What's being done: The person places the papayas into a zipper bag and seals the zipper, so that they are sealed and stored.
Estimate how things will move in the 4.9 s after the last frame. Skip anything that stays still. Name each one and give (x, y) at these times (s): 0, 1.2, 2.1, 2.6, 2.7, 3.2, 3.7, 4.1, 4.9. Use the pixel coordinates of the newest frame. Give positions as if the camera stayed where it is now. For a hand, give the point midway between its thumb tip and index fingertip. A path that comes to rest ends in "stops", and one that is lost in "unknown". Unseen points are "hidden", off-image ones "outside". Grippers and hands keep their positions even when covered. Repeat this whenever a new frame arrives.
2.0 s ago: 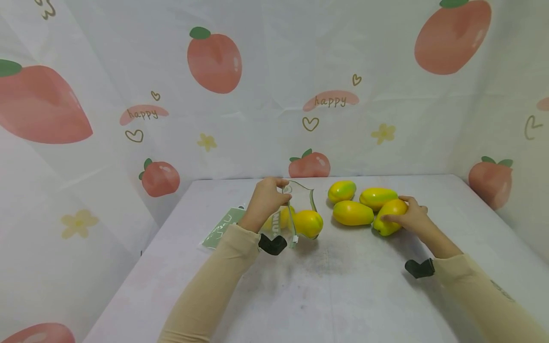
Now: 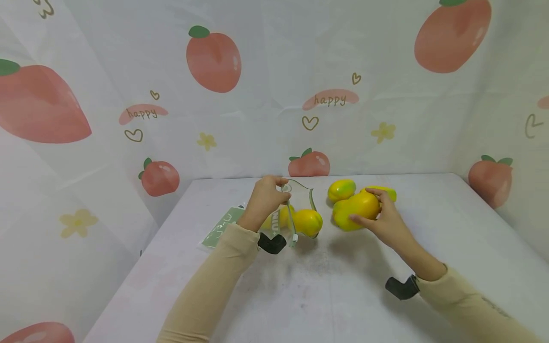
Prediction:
yellow-green papaya: (358, 210) (318, 215) (308, 216) (298, 214) (298, 214) (301, 220) stops
right hand: (358, 203) (319, 208) (308, 212) (304, 209) (304, 209) (309, 205) (322, 200) (347, 186) (361, 188)

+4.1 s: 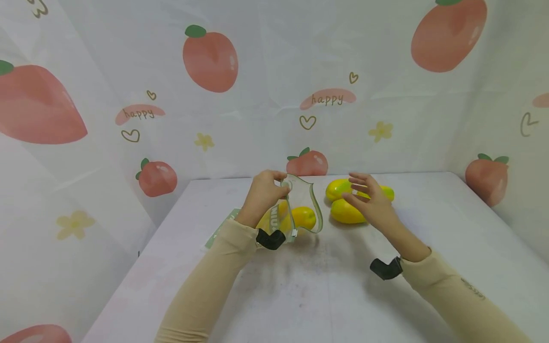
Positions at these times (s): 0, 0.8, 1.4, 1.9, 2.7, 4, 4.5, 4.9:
yellow papaya: (349, 212) (349, 212) (350, 210) (346, 211) (350, 204) (339, 210) (332, 221) (324, 222)
right hand: (345, 185) (359, 188) (347, 204) (346, 210) (351, 203) (341, 211) (334, 222) (325, 223)

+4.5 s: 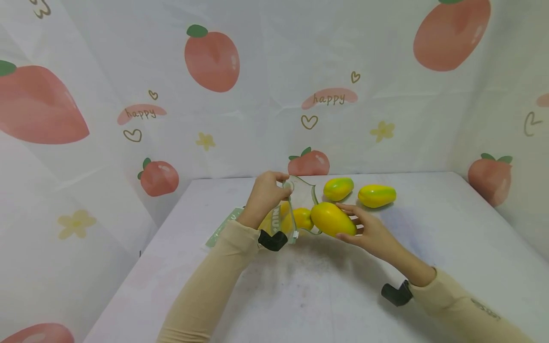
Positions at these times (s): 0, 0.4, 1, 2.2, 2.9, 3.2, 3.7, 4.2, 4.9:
yellow papaya: (334, 221) (326, 222) (313, 221) (298, 220) stops
right hand: (335, 222) (327, 223) (316, 221) (308, 216) (306, 217) (308, 215) (320, 203) (347, 181) (371, 178)

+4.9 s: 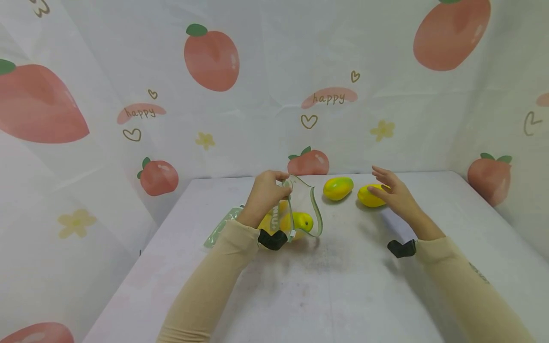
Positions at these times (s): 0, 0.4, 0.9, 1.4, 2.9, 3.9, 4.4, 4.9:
yellow-green papaya: (372, 195) (372, 195) (376, 195) (375, 196) (367, 181) (335, 205) (324, 222) (313, 222)
right hand: (370, 177) (380, 175) (378, 186) (379, 194) (368, 177) (337, 207) (323, 223) (313, 223)

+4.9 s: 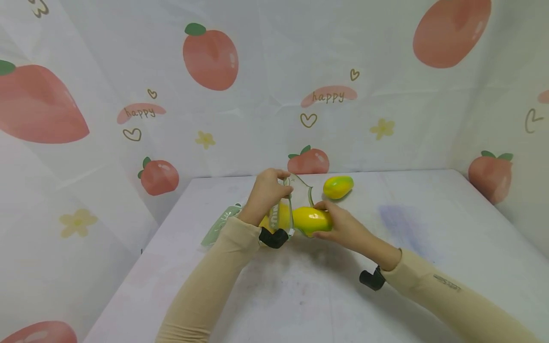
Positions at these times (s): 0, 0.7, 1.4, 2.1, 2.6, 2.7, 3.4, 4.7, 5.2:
yellow-green papaya: (312, 221) (301, 221) (288, 219) stops
right hand: (312, 222) (308, 221) (302, 222) (301, 220) (315, 203) (318, 199) (332, 190) (337, 180) (337, 182)

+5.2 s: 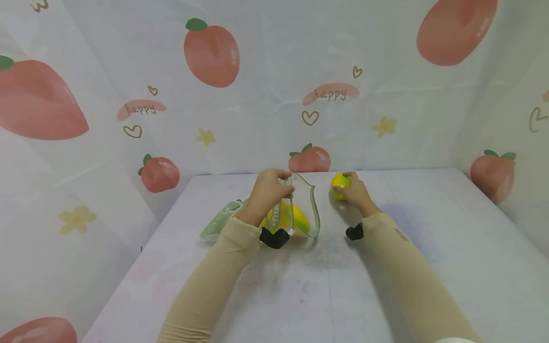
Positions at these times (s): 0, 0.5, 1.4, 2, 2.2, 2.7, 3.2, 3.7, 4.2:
yellow-green papaya: (341, 186) (338, 179) (329, 182) (323, 210) (321, 216) (315, 216) (307, 212) (297, 208) (292, 208)
right hand: (339, 181) (335, 175) (327, 185) (318, 216) (317, 222) (315, 220) (308, 215) (302, 210) (297, 209)

